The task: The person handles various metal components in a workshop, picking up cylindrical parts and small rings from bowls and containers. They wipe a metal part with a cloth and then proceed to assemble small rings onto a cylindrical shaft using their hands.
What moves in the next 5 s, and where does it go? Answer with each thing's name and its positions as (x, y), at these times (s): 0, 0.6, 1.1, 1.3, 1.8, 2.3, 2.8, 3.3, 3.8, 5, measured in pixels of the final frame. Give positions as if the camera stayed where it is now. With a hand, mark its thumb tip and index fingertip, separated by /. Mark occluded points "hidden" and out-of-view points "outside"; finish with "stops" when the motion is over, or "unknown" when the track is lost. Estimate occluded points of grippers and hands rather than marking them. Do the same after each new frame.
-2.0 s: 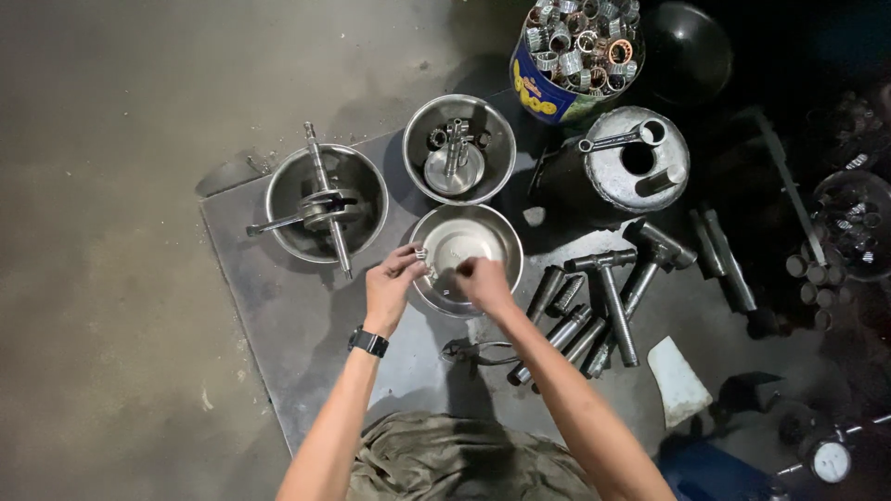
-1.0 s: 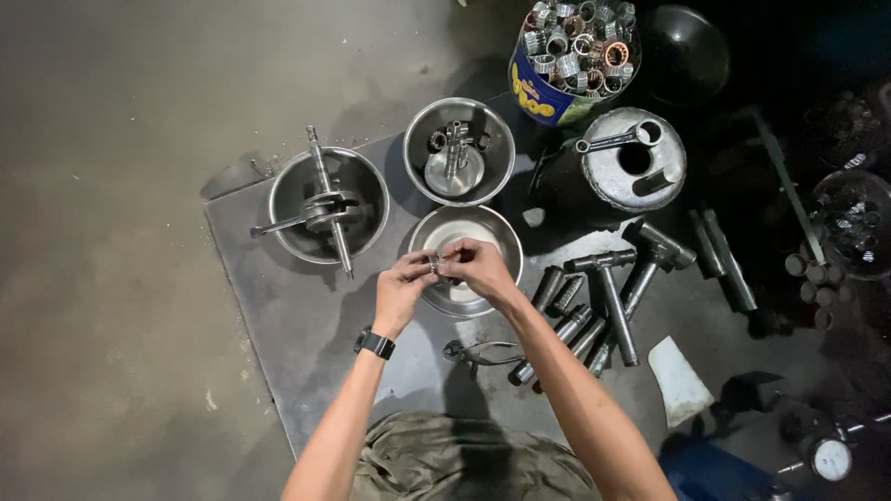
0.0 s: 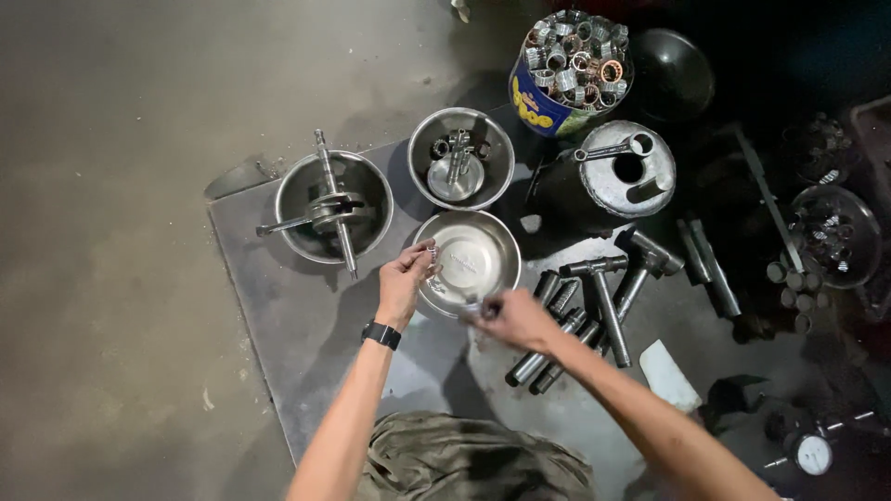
small metal needle bearing cage: (432, 255) (441, 256) (439, 255) (438, 256) (438, 253) (436, 259) (437, 260) (409, 253) (416, 253) (415, 257)
metal locking pliers: (483, 315) (469, 267) (467, 267) (466, 267) (465, 265) (465, 269) (463, 270) (443, 344) (446, 353) (446, 353)
left hand: (426, 254)/(434, 252) (436, 259)/(442, 251) (436, 254)/(441, 252) (435, 255)/(440, 252) (436, 252)/(438, 249) (436, 253)/(437, 253) (435, 253)/(434, 255) (412, 252)/(414, 254) stops
right hand: (472, 323)/(476, 313) (470, 277)/(474, 273) (467, 279)/(480, 281) (470, 278)/(476, 282) (466, 277)/(476, 276) (468, 280)/(475, 277) (468, 281)/(479, 280) (453, 350)/(455, 339) (447, 291)/(450, 285) (450, 282)/(451, 278)

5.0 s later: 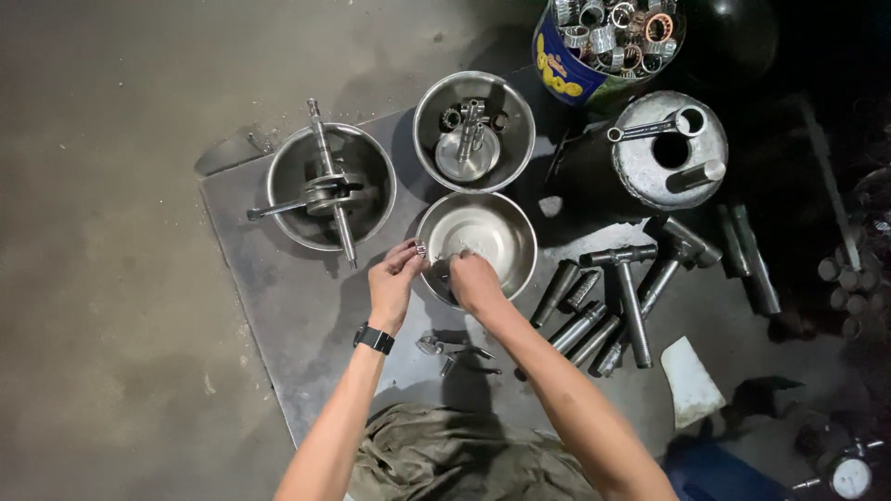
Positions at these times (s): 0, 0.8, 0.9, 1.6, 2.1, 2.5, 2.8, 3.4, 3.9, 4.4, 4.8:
small metal needle bearing cage: (420, 249) (423, 247) (427, 247) (421, 244) (426, 249) (438, 253) (430, 251) (428, 253) (434, 250) (430, 248) (426, 247)
left hand: (418, 258)/(422, 247) (419, 255)/(423, 245) (422, 256)/(427, 246) (418, 255)/(422, 244) (425, 258)/(427, 249) (438, 268)/(440, 256) (431, 264)/(432, 253) (426, 262)/(427, 253) (431, 264)/(432, 252) (431, 260)/(433, 250) (426, 257)/(428, 249)
right hand: (457, 274)/(458, 270) (456, 256)/(457, 249) (451, 251)/(446, 244) (452, 273)/(452, 267) (453, 256)/(452, 250) (443, 258)/(447, 256) (448, 272)/(451, 266) (443, 276)/(445, 272) (444, 254)/(443, 250) (448, 249)/(450, 247) (443, 275)/(449, 265)

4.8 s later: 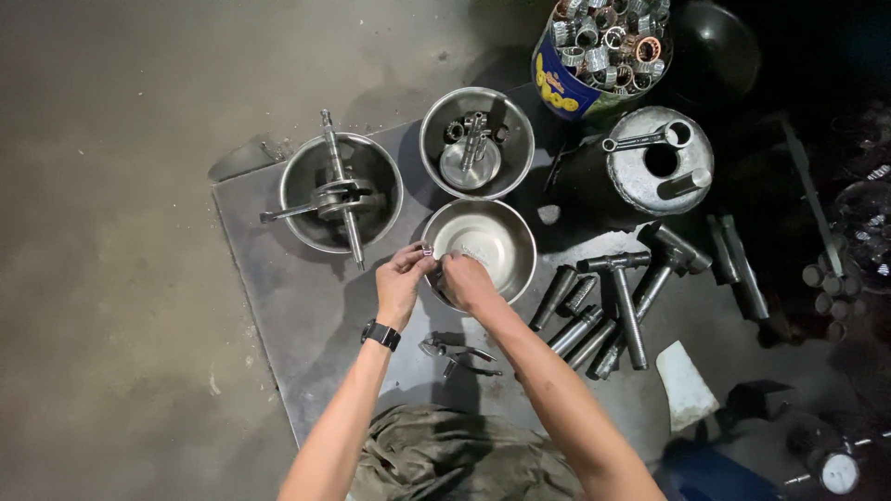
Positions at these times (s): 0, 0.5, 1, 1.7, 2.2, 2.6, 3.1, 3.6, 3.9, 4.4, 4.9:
small metal needle bearing cage: (427, 250) (433, 253) (428, 248) (431, 253) (441, 252) (442, 254) (439, 253) (436, 250) (437, 251) (408, 234) (408, 243)
metal locking pliers: (454, 354) (454, 354) (454, 354) (551, 233) (469, 266) (468, 266) (464, 263) (464, 264) (465, 263) (472, 308) (431, 357)
left hand: (428, 261)/(429, 253) (434, 266)/(435, 254) (429, 262)/(432, 252) (422, 250)/(430, 245) (434, 255)/(441, 249) (436, 254)/(442, 249) (434, 251)/(438, 250) (434, 246)/(435, 245) (435, 247)/(435, 246) (414, 239)/(413, 236) (410, 251)/(411, 251)
right hand: (445, 279)/(450, 270) (442, 255)/(441, 250) (456, 362)/(459, 320) (527, 245)/(525, 254) (473, 280)/(481, 275) (470, 279)/(477, 276) (468, 275)/(480, 280) (465, 275)/(478, 273) (466, 276)/(479, 274) (477, 315)/(476, 302) (447, 291)/(448, 275)

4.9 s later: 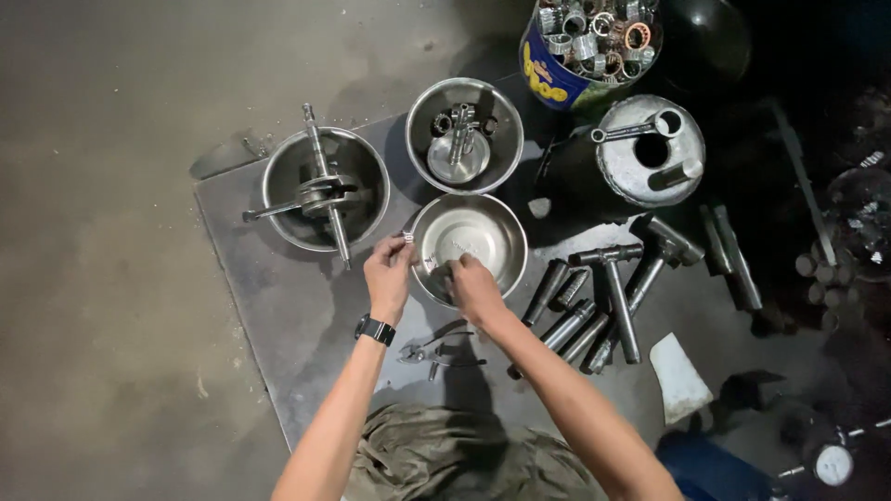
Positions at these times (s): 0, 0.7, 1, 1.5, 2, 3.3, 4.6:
small metal needle bearing cage: (408, 238) (427, 246) (431, 252) (426, 248) (430, 250) (424, 249) (422, 251)
left hand: (410, 246)/(411, 245) (424, 260)/(429, 250) (429, 263)/(434, 251) (422, 259)/(427, 249) (427, 263)/(431, 251) (422, 260)/(425, 250) (423, 263)/(423, 250)
right hand: (448, 287)/(449, 270) (449, 251)/(446, 248) (440, 254)/(441, 249) (449, 280)/(457, 270) (444, 254)/(442, 249) (439, 250)/(437, 243) (448, 257)/(447, 251)

